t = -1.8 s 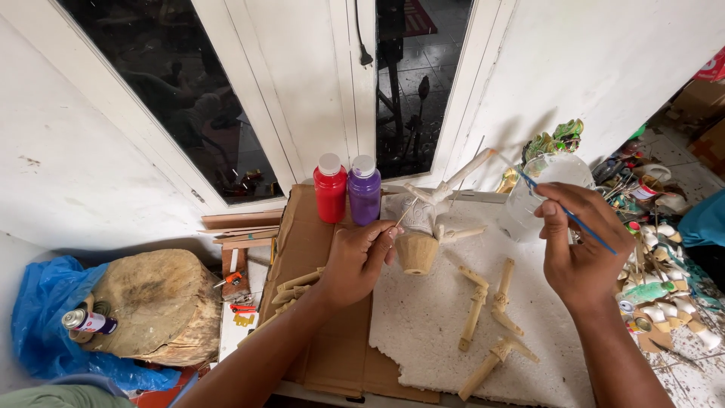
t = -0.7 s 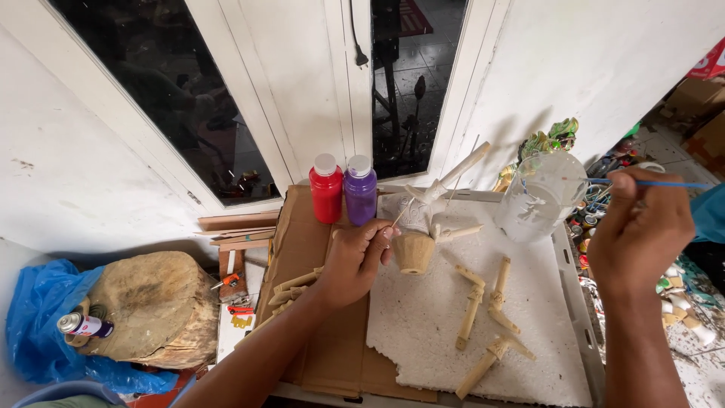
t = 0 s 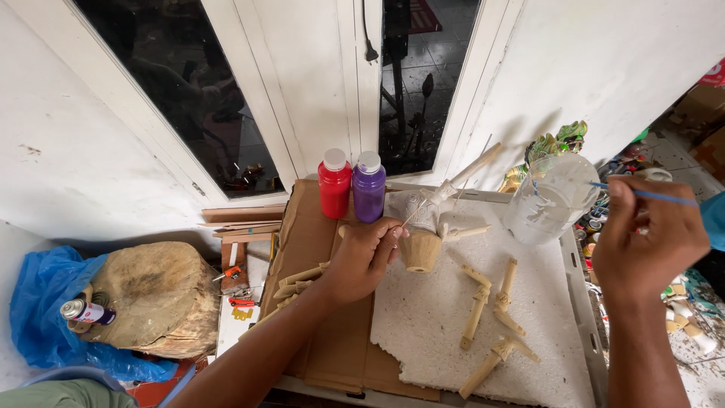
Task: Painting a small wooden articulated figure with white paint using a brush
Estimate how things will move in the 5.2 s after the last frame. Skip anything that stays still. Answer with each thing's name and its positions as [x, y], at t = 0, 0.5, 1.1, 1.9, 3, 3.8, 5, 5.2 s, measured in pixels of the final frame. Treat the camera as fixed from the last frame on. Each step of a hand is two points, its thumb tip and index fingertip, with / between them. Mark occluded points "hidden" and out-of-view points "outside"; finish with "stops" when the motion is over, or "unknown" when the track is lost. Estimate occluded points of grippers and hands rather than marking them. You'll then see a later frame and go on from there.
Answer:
blue-handled paintbrush: [643, 194] [578, 220] [586, 222] [587, 219] [573, 216] [568, 223] [579, 216] [573, 214]
right hand: [625, 175]/[613, 195] [573, 222]/[573, 215] [581, 216]/[574, 207] [586, 217]/[574, 206] [569, 215]/[564, 211] [561, 220]/[555, 215] [579, 215]/[568, 206] [570, 211]/[562, 201]

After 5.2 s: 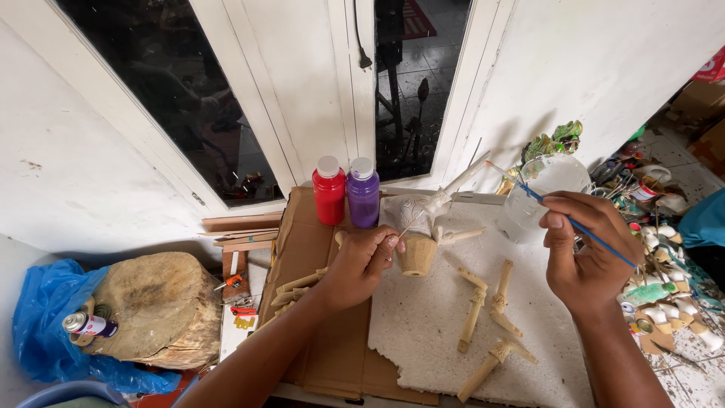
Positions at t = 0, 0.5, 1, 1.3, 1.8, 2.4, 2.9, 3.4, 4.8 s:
blue-handled paintbrush: [561, 214] [556, 212] [553, 209] [553, 209] [559, 212] [544, 225] [518, 241] [520, 241] [501, 248]
white-painted jointed wooden limb: [452, 188] [453, 189] [447, 189] [458, 212] [453, 198] [462, 225] [455, 223] [451, 219] [457, 241]
thin metal holding rod: [407, 228] [412, 233] [414, 232] [416, 238] [418, 239] [418, 243] [418, 245] [417, 235] [433, 259]
left hand: [393, 239]/[399, 253] [397, 243]/[404, 257] [404, 247]/[406, 257] [406, 251]/[403, 264] [407, 253]/[406, 261] [407, 255]/[401, 268] [406, 257]/[403, 265] [401, 249]/[393, 262] [417, 274]/[403, 285]
right hand: [557, 211]/[550, 202] [551, 211]/[546, 203] [552, 208]/[549, 205] [548, 207]/[545, 204] [552, 207]/[547, 202] [536, 221]/[527, 218] [510, 240]/[501, 235] [507, 238]/[500, 233] [487, 252]/[491, 245]

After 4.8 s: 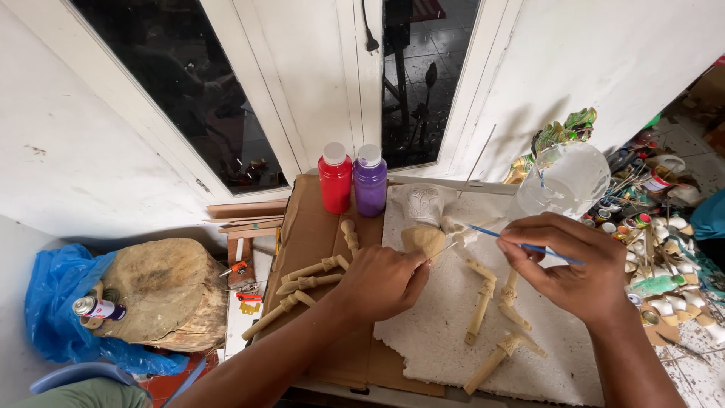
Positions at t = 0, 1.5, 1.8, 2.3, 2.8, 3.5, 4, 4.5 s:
blue-handled paintbrush: [515, 241] [494, 287] [495, 282] [628, 226] [516, 235] [518, 277] [504, 277] [501, 275]
thin metal holding rod: [442, 250] [435, 253] [435, 251] [437, 254] [438, 260] [440, 262] [436, 264] [432, 268]
left hand: [425, 266]/[410, 276] [424, 265]/[406, 283] [424, 266]/[412, 280] [425, 269]/[409, 284] [425, 274]/[408, 287] [426, 275]/[410, 289] [424, 278]/[406, 290] [418, 278]/[396, 291]
right hand: [500, 245]/[505, 238] [495, 311]/[490, 285] [496, 304]/[491, 280] [653, 237]/[624, 230] [513, 253]/[512, 232] [523, 289]/[524, 277] [510, 291]/[504, 277] [508, 291]/[501, 276]

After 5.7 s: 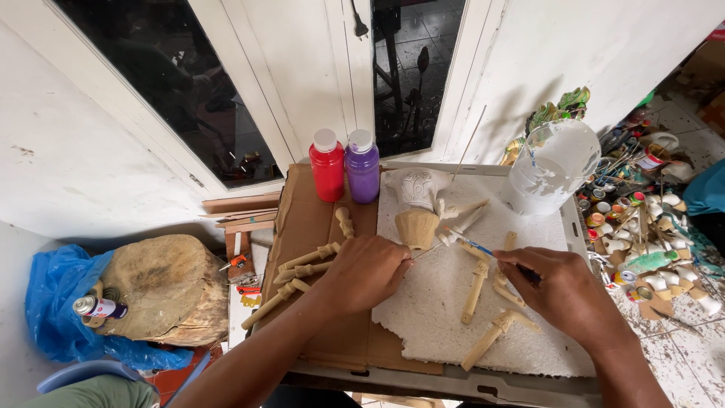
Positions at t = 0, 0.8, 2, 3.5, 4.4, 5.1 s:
blue-handled paintbrush: [494, 255] [501, 248] [520, 236] [508, 217] stops
thin metal holding rod: [426, 252] [435, 259] [437, 254] [449, 246] stops
bare jointed wooden limb: [479, 275] [479, 275] [503, 250] [508, 241] [506, 243] [506, 247]
left hand: [408, 259]/[388, 276] [417, 267]/[394, 277] [416, 259]/[395, 271] [423, 255]/[423, 257] stops
right hand: [504, 270]/[495, 256] [519, 257]/[514, 247] [503, 266]/[500, 257] [510, 243]/[487, 238] [504, 246]/[484, 242] [501, 252]/[481, 243]

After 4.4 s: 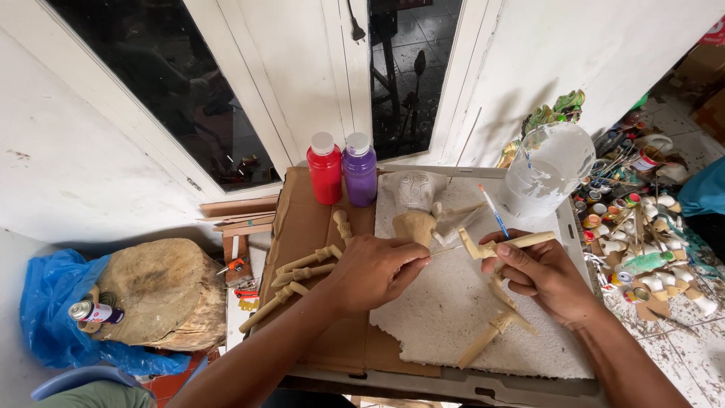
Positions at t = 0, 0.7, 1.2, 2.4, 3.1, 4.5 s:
blue-handled paintbrush: [500, 222] [500, 224] [502, 222] [665, 151] [589, 164] [612, 184]
thin metal holding rod: [444, 250] [443, 252] [442, 249] [397, 203] [395, 212] [407, 201]
bare jointed wooden limb: [502, 246] [503, 250] [503, 248] [455, 181] [466, 181] [453, 149]
left hand: [422, 259]/[418, 266] [421, 258]/[420, 262] [418, 249]/[417, 259] [385, 220]/[392, 217] [381, 229]/[394, 224] [391, 220]/[400, 213]
right hand: [500, 249]/[480, 245] [498, 254]/[478, 246] [498, 255]/[485, 235] [681, 143]/[664, 148] [581, 156]/[582, 164] [619, 177]/[603, 188]

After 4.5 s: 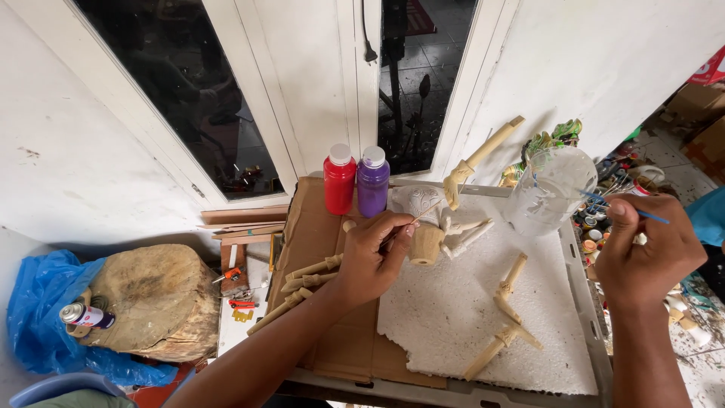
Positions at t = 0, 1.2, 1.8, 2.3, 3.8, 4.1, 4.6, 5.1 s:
blue-handled paintbrush: [617, 204] [569, 240] [563, 244] [549, 246] [551, 265] [554, 267] [548, 260] [547, 268]
thin metal holding rod: [425, 212] [440, 225] stops
bare jointed wooden limb: [470, 164] [486, 186] [489, 195] stops
left hand: [409, 229]/[417, 223] [420, 237]/[430, 233] stops
right hand: [624, 198]/[609, 208] [613, 246]/[578, 242] [600, 249]/[570, 248] [575, 264]/[548, 247] [574, 278]/[548, 264] [575, 276]/[548, 262] [566, 273]/[542, 259] [567, 279]/[544, 265]

